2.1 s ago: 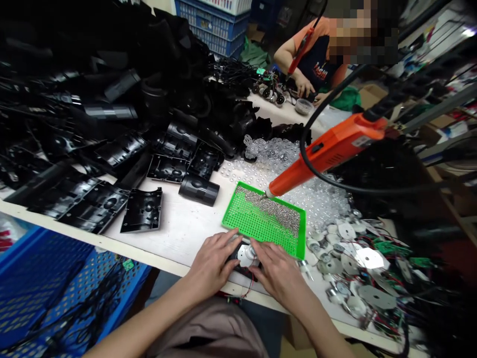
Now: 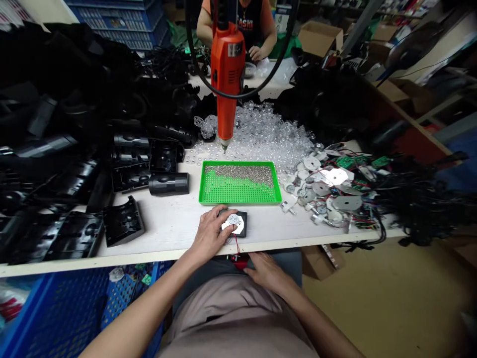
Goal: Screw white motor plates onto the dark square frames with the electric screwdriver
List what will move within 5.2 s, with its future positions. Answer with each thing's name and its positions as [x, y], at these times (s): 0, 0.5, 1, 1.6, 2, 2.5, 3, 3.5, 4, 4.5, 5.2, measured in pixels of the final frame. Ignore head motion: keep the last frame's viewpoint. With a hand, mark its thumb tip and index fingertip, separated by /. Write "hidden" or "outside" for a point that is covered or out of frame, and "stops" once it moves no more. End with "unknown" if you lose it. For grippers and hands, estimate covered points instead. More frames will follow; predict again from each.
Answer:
white motor plate with wires and black cord: [234, 224] [231, 221] [229, 221] [230, 220] [232, 218] [231, 218] [231, 219] [231, 219] [226, 219] stops
orange electric screwdriver: [227, 80] [227, 80] [227, 80] [227, 80] [227, 80] [227, 80] [227, 80] [227, 80] [281, 98] [278, 137] [266, 153]
dark square frame: [235, 225] [232, 221] [232, 222] [231, 220] [232, 219] [231, 219] [230, 218] [231, 218] [225, 218] stops
left hand: [233, 224]/[235, 212] [230, 221]/[232, 209] [230, 221]/[232, 209] [230, 221]/[230, 209] [230, 221]/[229, 208] [230, 221]/[230, 209] [230, 221]/[229, 205] [229, 220]/[229, 210] [225, 220]/[225, 210] stops
right hand: [246, 266]/[239, 251] [261, 249]/[252, 247] [328, 217]/[307, 207] [226, 238]/[228, 236] [244, 231]/[242, 235] [247, 235]/[243, 232] [247, 224]/[239, 220] [242, 176]/[251, 141] [234, 133]/[245, 100] [251, 144]/[244, 137] [242, 159]/[235, 155]

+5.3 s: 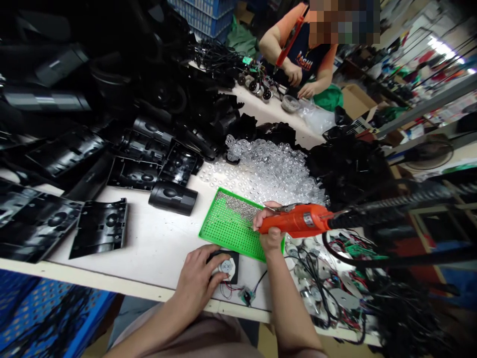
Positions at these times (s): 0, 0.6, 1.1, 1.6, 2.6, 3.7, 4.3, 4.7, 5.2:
white motor plate with wires and black cord: [226, 267] [225, 273] [224, 275] [223, 278] [224, 277] [226, 274] stops
orange electric screwdriver: [294, 221] [348, 244] [355, 256] [358, 267] [354, 285] [368, 292] [311, 269] [305, 294] [323, 296]
dark square frame: [226, 266] [225, 272] [223, 274] [222, 276] [223, 275] [223, 274] [227, 271] stops
left hand: [224, 269]/[228, 257] [227, 276]/[232, 254] [224, 272]/[232, 265] [220, 274]/[226, 270] [215, 273]/[226, 265] [223, 278]/[230, 274] [221, 270]/[228, 267] stops
right hand: [273, 229]/[264, 205] [357, 280]/[292, 218] [365, 307]/[295, 227] [374, 342]/[296, 238] outside/[285, 253] outside/[300, 260] [297, 309]/[269, 246] [276, 313]/[258, 257] unknown

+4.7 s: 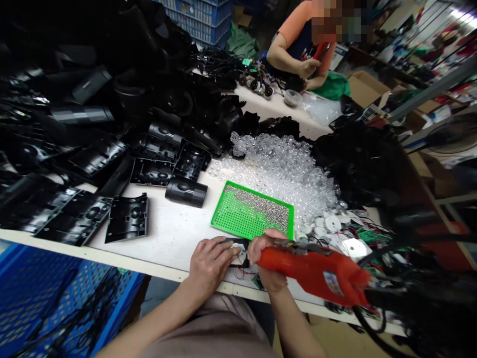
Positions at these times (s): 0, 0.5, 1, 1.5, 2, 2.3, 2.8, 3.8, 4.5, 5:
orange electric screwdriver: [313, 271] [326, 276] [348, 285] [356, 303] [321, 258] [303, 255] [329, 268] [278, 190] [294, 246] [276, 253]
left hand: [233, 254]/[238, 250] [232, 254]/[238, 250] [234, 264]/[238, 262] [236, 271]/[238, 269] [230, 261]/[230, 239] stops

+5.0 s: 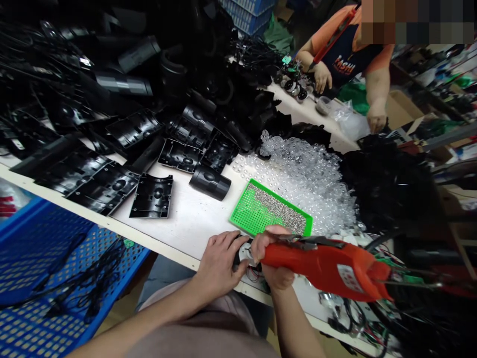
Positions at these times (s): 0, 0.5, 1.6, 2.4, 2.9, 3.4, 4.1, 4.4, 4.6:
white motor plate with wires and black cord: [247, 254] [247, 255] [250, 254] [249, 255] [246, 254] [247, 253] [248, 254] [297, 249] [286, 265]
orange electric screwdriver: [324, 266] hidden [307, 197] [343, 277] [331, 270] [320, 263] [388, 157] stops
left hand: [244, 258]/[249, 239] [245, 259]/[249, 240] [243, 259]/[247, 233] [245, 260]/[248, 234] [246, 260]/[247, 235] [248, 259]/[247, 237] [242, 261]/[247, 237] [237, 260]/[243, 232] [268, 283]/[270, 247]

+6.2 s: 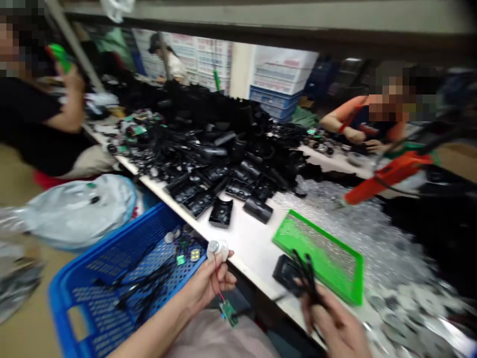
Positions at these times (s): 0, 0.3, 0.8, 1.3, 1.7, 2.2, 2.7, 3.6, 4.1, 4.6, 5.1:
white motor plate with wires and black cord: [218, 251] [28, 263] [185, 238] hidden hidden hidden hidden hidden hidden hidden hidden
orange electric screwdriver: [388, 179] [388, 179] [388, 179] [388, 179] [431, 217] outside outside [462, 216] stops
green perforated screw tray: [320, 255] [320, 255] [320, 255] [320, 255] [313, 242] [320, 240] [337, 241] [246, 200] [238, 217] [231, 233] [279, 226]
left hand: [222, 253]/[229, 255] [67, 257]/[71, 273] [194, 234]/[191, 232] [259, 240]/[260, 242] [302, 214]/[301, 211] [312, 209]/[299, 209] [330, 210]/[313, 206] [226, 177]/[219, 186] unknown

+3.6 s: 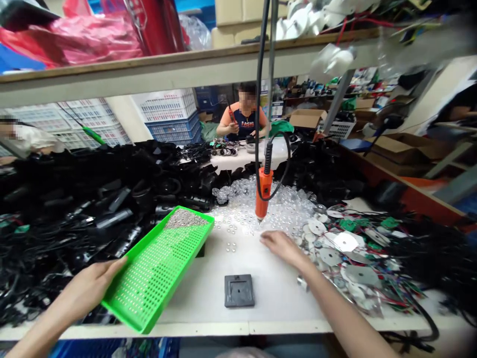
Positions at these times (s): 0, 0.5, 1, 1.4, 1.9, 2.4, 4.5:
green perforated screw tray: [159, 266] [164, 287] [169, 307] [208, 262] [250, 235] [245, 244] [228, 253]
black curved plastic shell: [191, 249] [191, 249] [189, 249] [188, 249] [186, 249] [191, 248] [181, 247]
right hand: [256, 239]/[258, 235] [238, 216]/[238, 218] [218, 297]/[217, 307] [224, 247]/[221, 250] [246, 213]/[245, 217] [238, 224]/[238, 229] [262, 234]/[252, 231]

